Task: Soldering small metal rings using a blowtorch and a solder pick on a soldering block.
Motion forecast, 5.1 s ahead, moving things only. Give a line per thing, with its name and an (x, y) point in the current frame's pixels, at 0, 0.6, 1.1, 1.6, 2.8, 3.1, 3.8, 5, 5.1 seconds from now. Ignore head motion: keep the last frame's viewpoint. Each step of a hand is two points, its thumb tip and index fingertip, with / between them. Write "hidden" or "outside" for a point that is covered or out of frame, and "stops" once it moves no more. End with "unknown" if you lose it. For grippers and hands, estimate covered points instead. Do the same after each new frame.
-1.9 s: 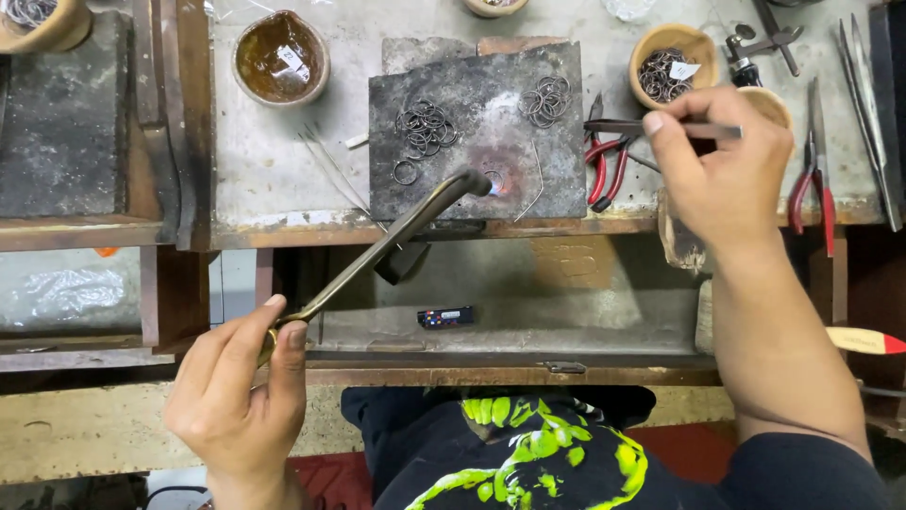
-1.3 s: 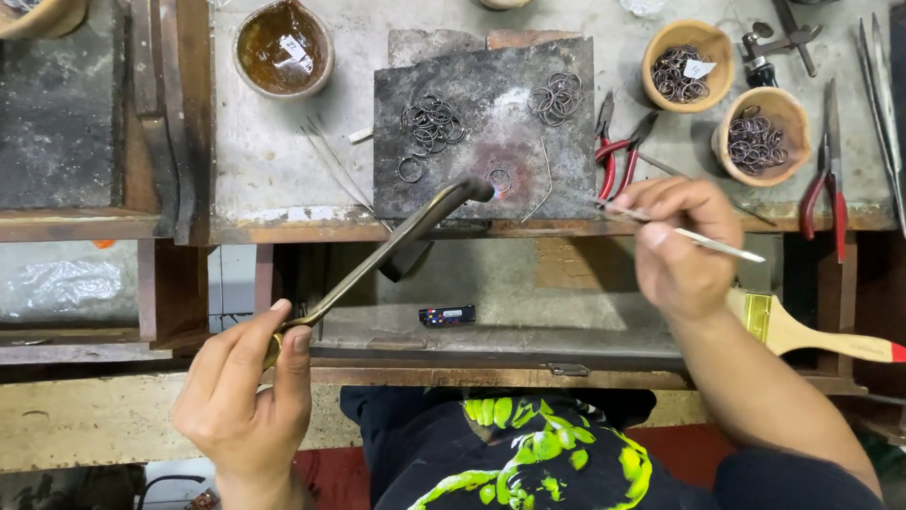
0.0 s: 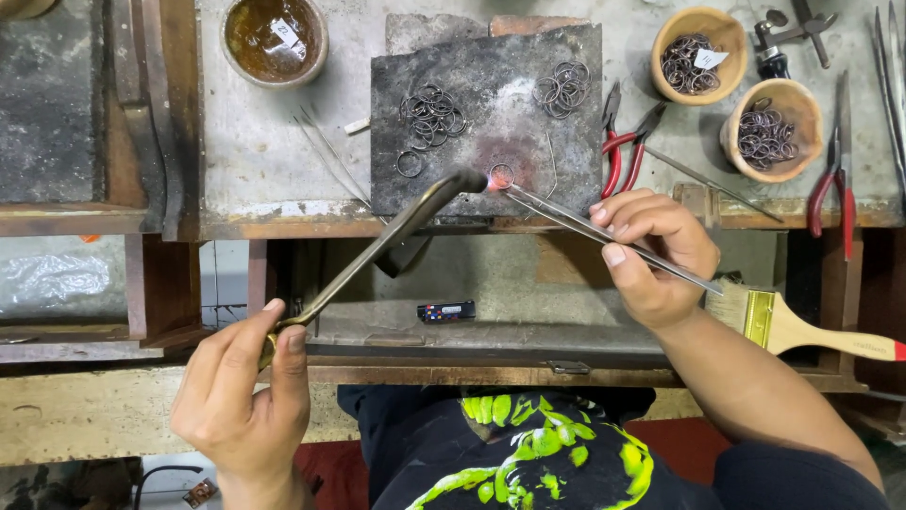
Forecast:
brass blowtorch: (372, 254) (384, 254) (383, 252) (378, 250) (311, 238) (313, 236) (320, 233) (307, 224) (298, 225)
long steel tweezers: (612, 239) (612, 239) (612, 238) (616, 239) (637, 202) (658, 202) (681, 234) (625, 201) (613, 182)
small metal ring: (500, 176) (500, 176) (500, 176) (500, 176) (503, 167) (520, 180) (535, 223) hidden hidden
left hand: (294, 329)/(274, 308) (306, 326)/(288, 306) (308, 323)/(287, 304) (302, 322)/(284, 303) (248, 323)/(232, 306) (248, 324)/(232, 304) (254, 322)/(239, 301) (244, 319)/(224, 304) (235, 323)/(219, 307)
right hand: (611, 244)/(622, 238) (609, 242)/(621, 237) (611, 243)/(620, 238) (613, 241)/(626, 236) (630, 196)/(627, 191) (666, 197)/(659, 195) (701, 239)/(691, 227) (607, 200)/(617, 188) (600, 185)/(608, 171)

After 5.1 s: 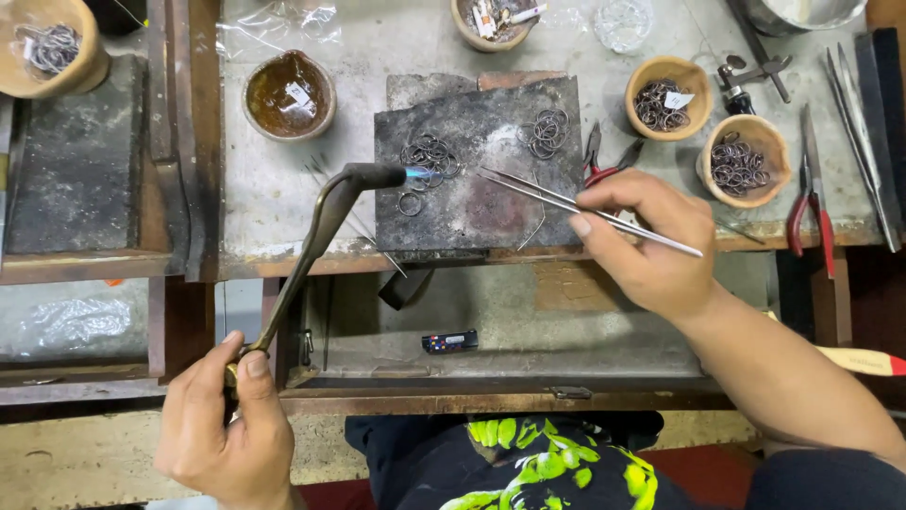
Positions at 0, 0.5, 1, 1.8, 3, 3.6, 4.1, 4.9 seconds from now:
brass blowtorch: (307, 262) (294, 261) (349, 266) (371, 272) (374, 274) (341, 271) (365, 277) (383, 265)
long steel tweezers: (590, 213) (580, 199) (624, 278) (614, 228) (604, 259) (619, 260) (624, 238) (615, 248)
thin bent solder wire: (544, 213) (544, 213) (544, 213) (544, 213) (544, 213) (544, 213) (536, 243) (524, 251)
small metal ring: hidden (466, 158) (487, 203) stops
left hand: (250, 353)/(235, 339) (238, 357)/(222, 342) (284, 350)/(262, 330) (302, 346)/(284, 328) (307, 344)/(289, 333) (277, 351)/(258, 333) (292, 352)/(275, 336) (322, 332)/(300, 323)
right hand: (579, 216)/(586, 203) (567, 196)/(568, 191) (608, 280)/(607, 273) (603, 234)/(607, 215) (599, 260)/(599, 252) (614, 258)/(619, 252) (634, 243)/(631, 231) (621, 252)/(617, 241)

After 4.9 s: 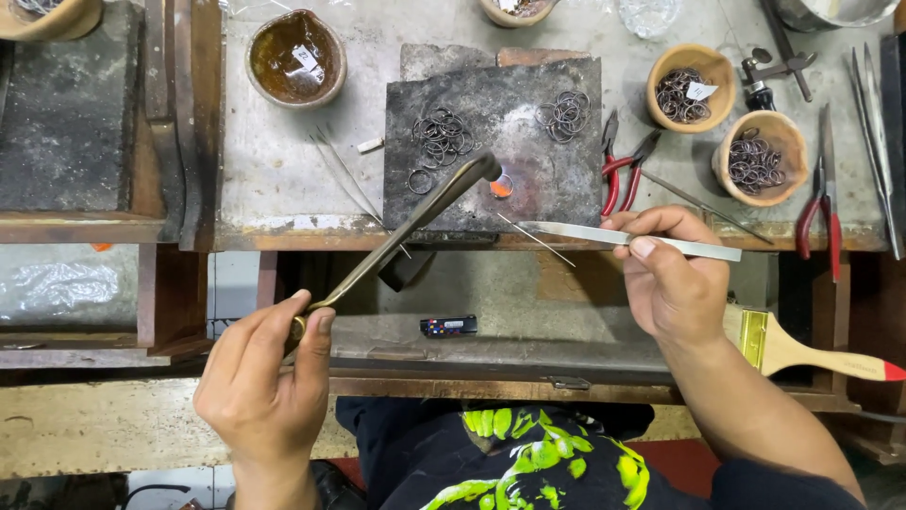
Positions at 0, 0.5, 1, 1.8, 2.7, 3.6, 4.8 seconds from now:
brass blowtorch: (392, 244) (382, 259) (381, 255) (384, 257) (396, 244) (376, 255) (386, 255)
left hand: (326, 309)/(304, 299) (313, 329)/(294, 317) (308, 329)/(292, 312) (311, 330)/(295, 308) (331, 309)/(311, 299) (309, 330)/(289, 311) (316, 330)/(297, 308)

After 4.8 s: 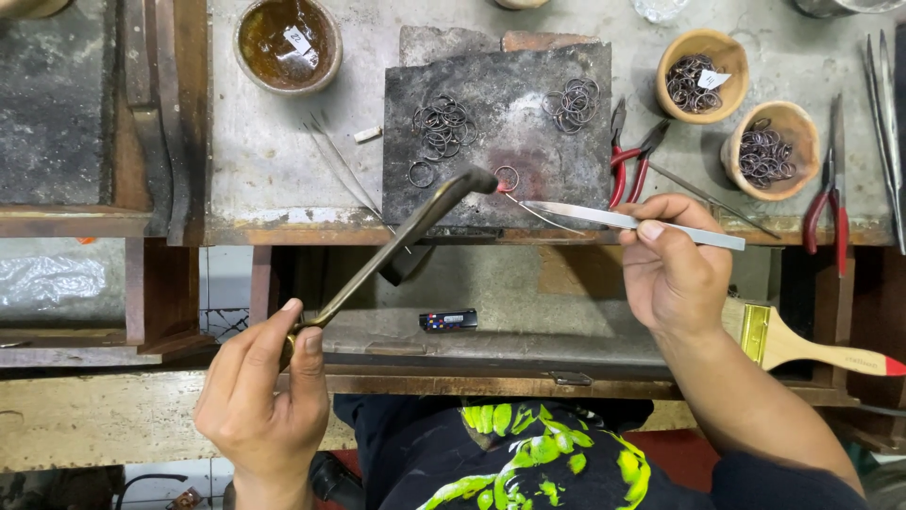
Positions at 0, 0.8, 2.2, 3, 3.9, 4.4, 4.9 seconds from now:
brass blowtorch: (385, 252) (367, 247) (378, 254) (381, 251) (401, 242) (390, 258) (386, 256)
long steel tweezers: (634, 224) (670, 237) (661, 247) stops
thin bent solder wire: (541, 218) (571, 200) stops
left hand: (312, 331)/(292, 308) (304, 328)/(281, 310) (311, 329)/(289, 312) (314, 324)/(291, 311) (337, 313)/(312, 295) (320, 335)/(297, 321) (318, 334)/(294, 320)
right hand: (645, 226)/(642, 216) (676, 242)/(676, 227) (667, 257)/(674, 245) stops

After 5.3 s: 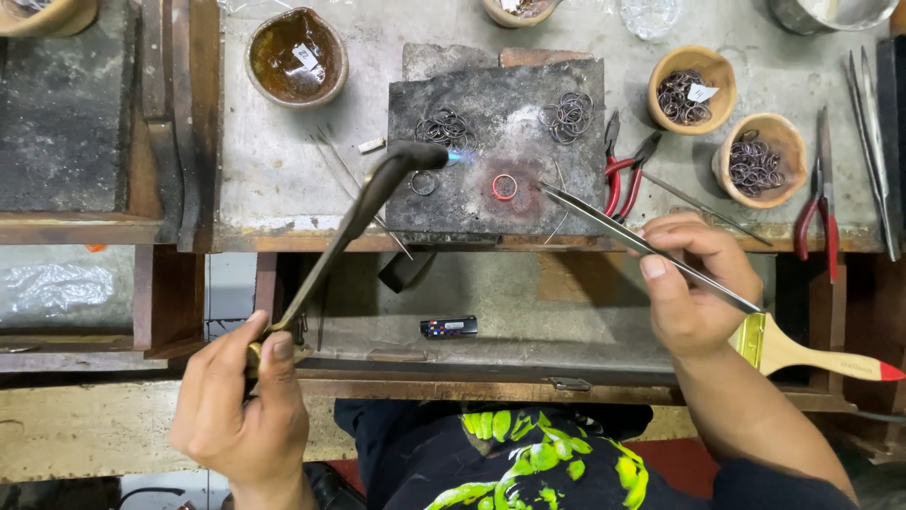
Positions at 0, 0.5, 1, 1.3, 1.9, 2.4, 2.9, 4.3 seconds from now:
brass blowtorch: (330, 255) (311, 251) (314, 248) (308, 250) (304, 251) (298, 249) (257, 256) (352, 257)
long steel tweezers: (650, 248) (620, 233) (629, 213) (643, 212) (700, 212) (694, 192) (591, 194) (652, 220)
small metal ring: (504, 187) (504, 187) (507, 182) (519, 188) (581, 156) (582, 112) hidden hidden
left hand: (280, 338)/(258, 319) (259, 341)/(238, 325) (259, 341)/(239, 322) (261, 339)/(240, 323) (256, 339)/(236, 322) (252, 336)/(238, 321) (214, 350)/(205, 336) (283, 341)/(262, 321)
right hand: (652, 255)/(659, 243) (616, 239)/(621, 226) (634, 214)/(631, 204) (659, 217)/(653, 208) (704, 217)/(705, 206) (697, 191)/(701, 181) (588, 198)/(590, 182) (644, 223)/(644, 208)

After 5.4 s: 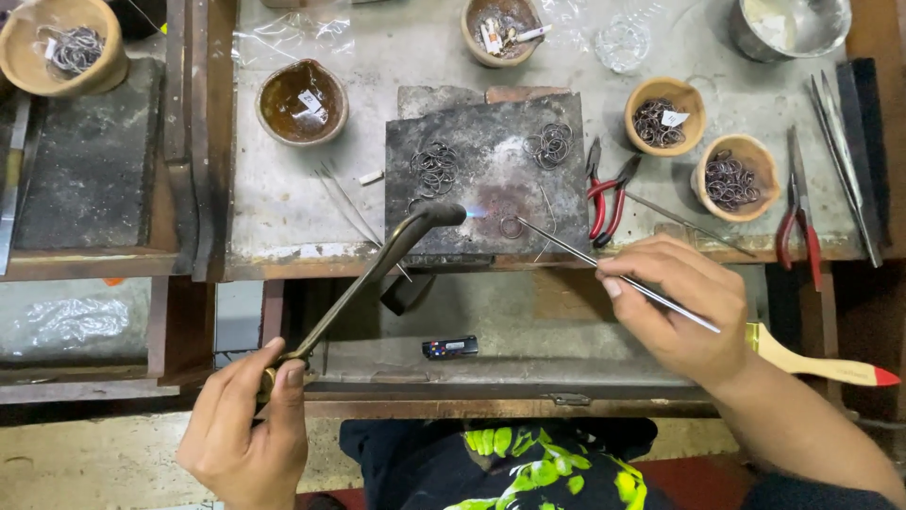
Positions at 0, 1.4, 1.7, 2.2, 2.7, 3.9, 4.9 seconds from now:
brass blowtorch: (362, 282) (388, 290) (385, 289) (390, 291) (388, 288) (357, 274) (382, 282)
long steel tweezers: (619, 275) (629, 254) (623, 251) (614, 253) (610, 256) (652, 256) (635, 239)
thin bent solder wire: (551, 224) (551, 224) (551, 224) (551, 224) (551, 224) (551, 224) (546, 253)
left hand: (293, 359)/(277, 345) (319, 358)/(303, 342) (317, 355)/(302, 343) (322, 358)/(308, 343) (319, 359)/(303, 341) (299, 354)/(279, 336) (319, 352)/(300, 344)
right hand: (604, 281)/(600, 267) (634, 251)/(628, 247) (628, 252)/(623, 245) (626, 257)/(625, 250) (618, 261)/(620, 255) (662, 259)/(665, 249) (646, 236)/(644, 224)

